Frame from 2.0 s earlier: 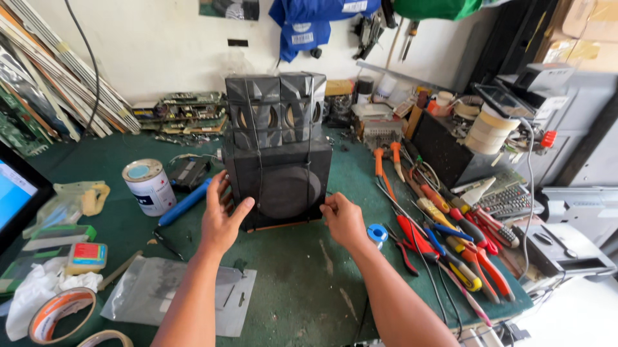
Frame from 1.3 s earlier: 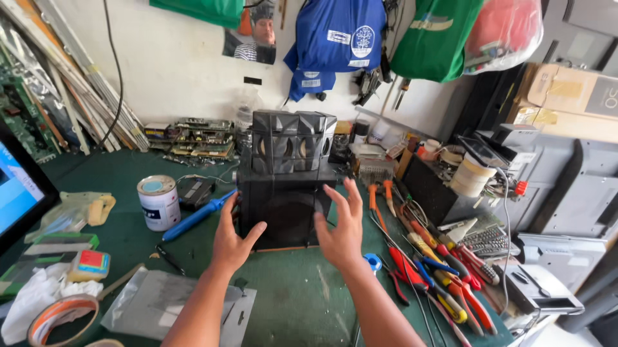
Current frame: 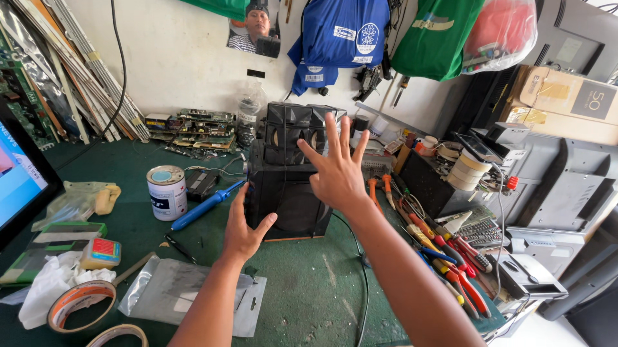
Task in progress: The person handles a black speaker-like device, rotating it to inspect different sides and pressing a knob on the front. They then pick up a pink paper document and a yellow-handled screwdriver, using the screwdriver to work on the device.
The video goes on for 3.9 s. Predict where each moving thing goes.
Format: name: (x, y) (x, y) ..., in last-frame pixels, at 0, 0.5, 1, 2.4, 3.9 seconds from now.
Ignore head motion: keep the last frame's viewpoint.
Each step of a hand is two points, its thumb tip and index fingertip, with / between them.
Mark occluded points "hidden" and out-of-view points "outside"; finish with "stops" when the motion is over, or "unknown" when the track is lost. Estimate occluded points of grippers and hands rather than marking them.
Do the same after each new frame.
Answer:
black speaker set tied together: (293, 173) (292, 175) (293, 175) (313, 227) (314, 225)
left hand: (276, 222)/(246, 189) (276, 220)/(246, 189) (275, 220)/(247, 189) (259, 230)/(264, 206) (259, 232)/(264, 213)
right hand: (322, 177)/(301, 147) (330, 167)/(300, 148) (328, 164)/(308, 146) (387, 269)/(392, 261) (379, 263)/(380, 262)

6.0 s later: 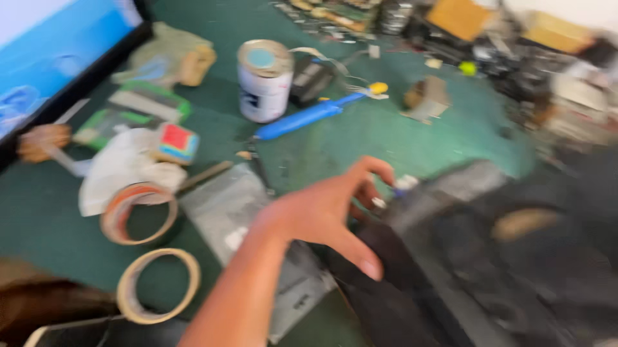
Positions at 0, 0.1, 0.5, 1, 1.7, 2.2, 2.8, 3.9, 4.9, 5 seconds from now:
black speaker set tied together: (492, 265) (544, 306) (439, 262) (440, 253) (438, 257) (478, 228) (511, 226) (487, 171) (466, 181) (464, 182)
left hand: (374, 275)/(392, 188) (370, 279)/(393, 189) (330, 249)/(357, 173) (330, 243)/(354, 165) (330, 246)/(354, 167) (386, 260)/(371, 170) (372, 241)/(385, 170) (412, 226)/(387, 159) (368, 196)/(376, 150) (369, 199)/(377, 150)

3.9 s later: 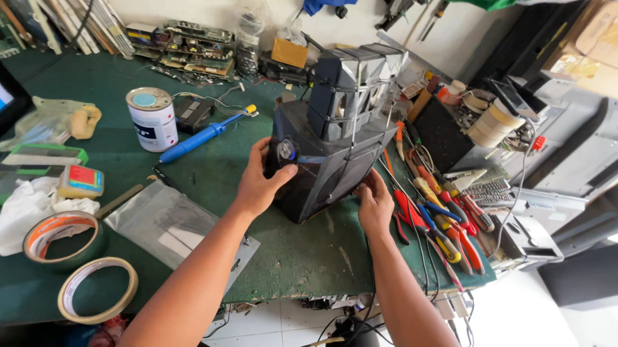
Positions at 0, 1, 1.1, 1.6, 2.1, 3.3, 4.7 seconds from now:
black speaker set tied together: (336, 137) (327, 146) (326, 147) (325, 149) (316, 150) (320, 150) (321, 150)
left hand: (299, 176)/(275, 146) (270, 174)/(267, 145) (271, 175)/(268, 145) (267, 174)/(268, 146) (256, 173)/(259, 143) (259, 174)/(262, 143) (261, 175)/(265, 145)
right hand: (364, 192)/(371, 174) (372, 194)/(369, 201) (373, 193)/(369, 202) (376, 193)/(370, 207) (370, 201)/(368, 213) stops

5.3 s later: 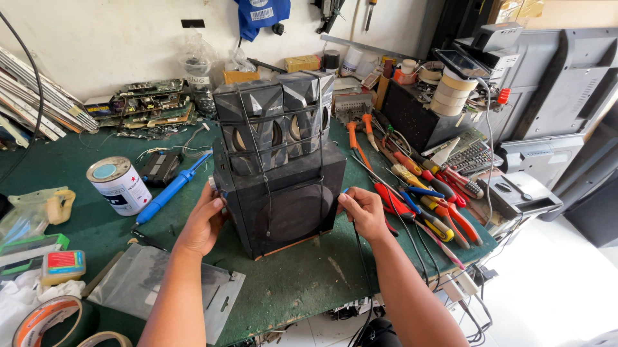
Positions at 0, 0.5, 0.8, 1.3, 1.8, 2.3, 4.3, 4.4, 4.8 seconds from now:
black speaker set tied together: (278, 167) (276, 168) (261, 166) (249, 162) (265, 141) (267, 135) (272, 146) stops
gray translucent plastic bag: (153, 286) (153, 286) (153, 286) (153, 286) (153, 286) (153, 286) hidden hidden (85, 226)
left hand: (225, 209)/(225, 178) (212, 202)/(221, 177) (173, 189)/(203, 186) (177, 194)/(206, 174) (245, 207)/(232, 172) (261, 225)/(237, 188) unknown
right hand: (341, 200)/(342, 213) (341, 201)/(341, 212) (326, 183)/(327, 196) (296, 222)/(306, 195) (294, 225)/(310, 176) (323, 256)/(316, 235) (326, 249)/(323, 243) stops

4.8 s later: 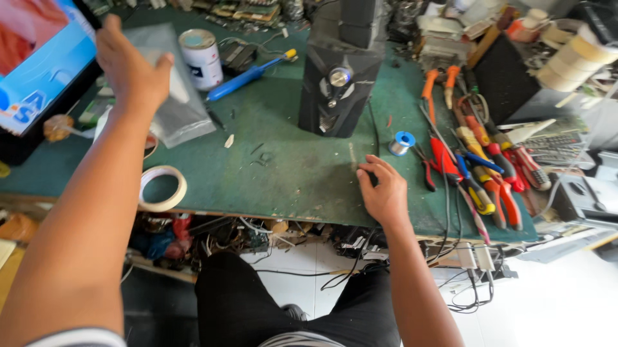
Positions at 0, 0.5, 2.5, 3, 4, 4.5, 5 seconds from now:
gray translucent plastic bag: (172, 87) (185, 94) stops
receipt booklet with brown cover and pink pages: hidden hidden hidden hidden (338, 152) (343, 161) (322, 170)
left hand: (170, 49)/(114, 13) (276, 174)/(258, 148) unknown

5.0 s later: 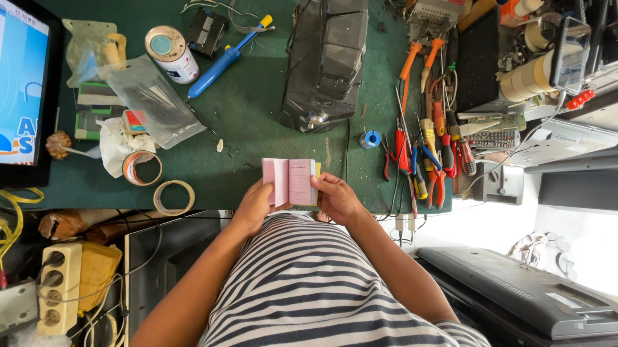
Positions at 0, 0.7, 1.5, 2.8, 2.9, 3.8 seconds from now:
left hand: (278, 189)/(284, 180) (271, 172)/(281, 175) (286, 182)/(288, 182) (265, 189)/(262, 188) (259, 187)/(255, 186) (250, 183)/(238, 169)
right hand: (311, 181)/(313, 189) (316, 184)/(319, 191) (287, 194)/(302, 174) (343, 186)/(348, 170) (349, 179)/(349, 169) (337, 191)/(346, 182)

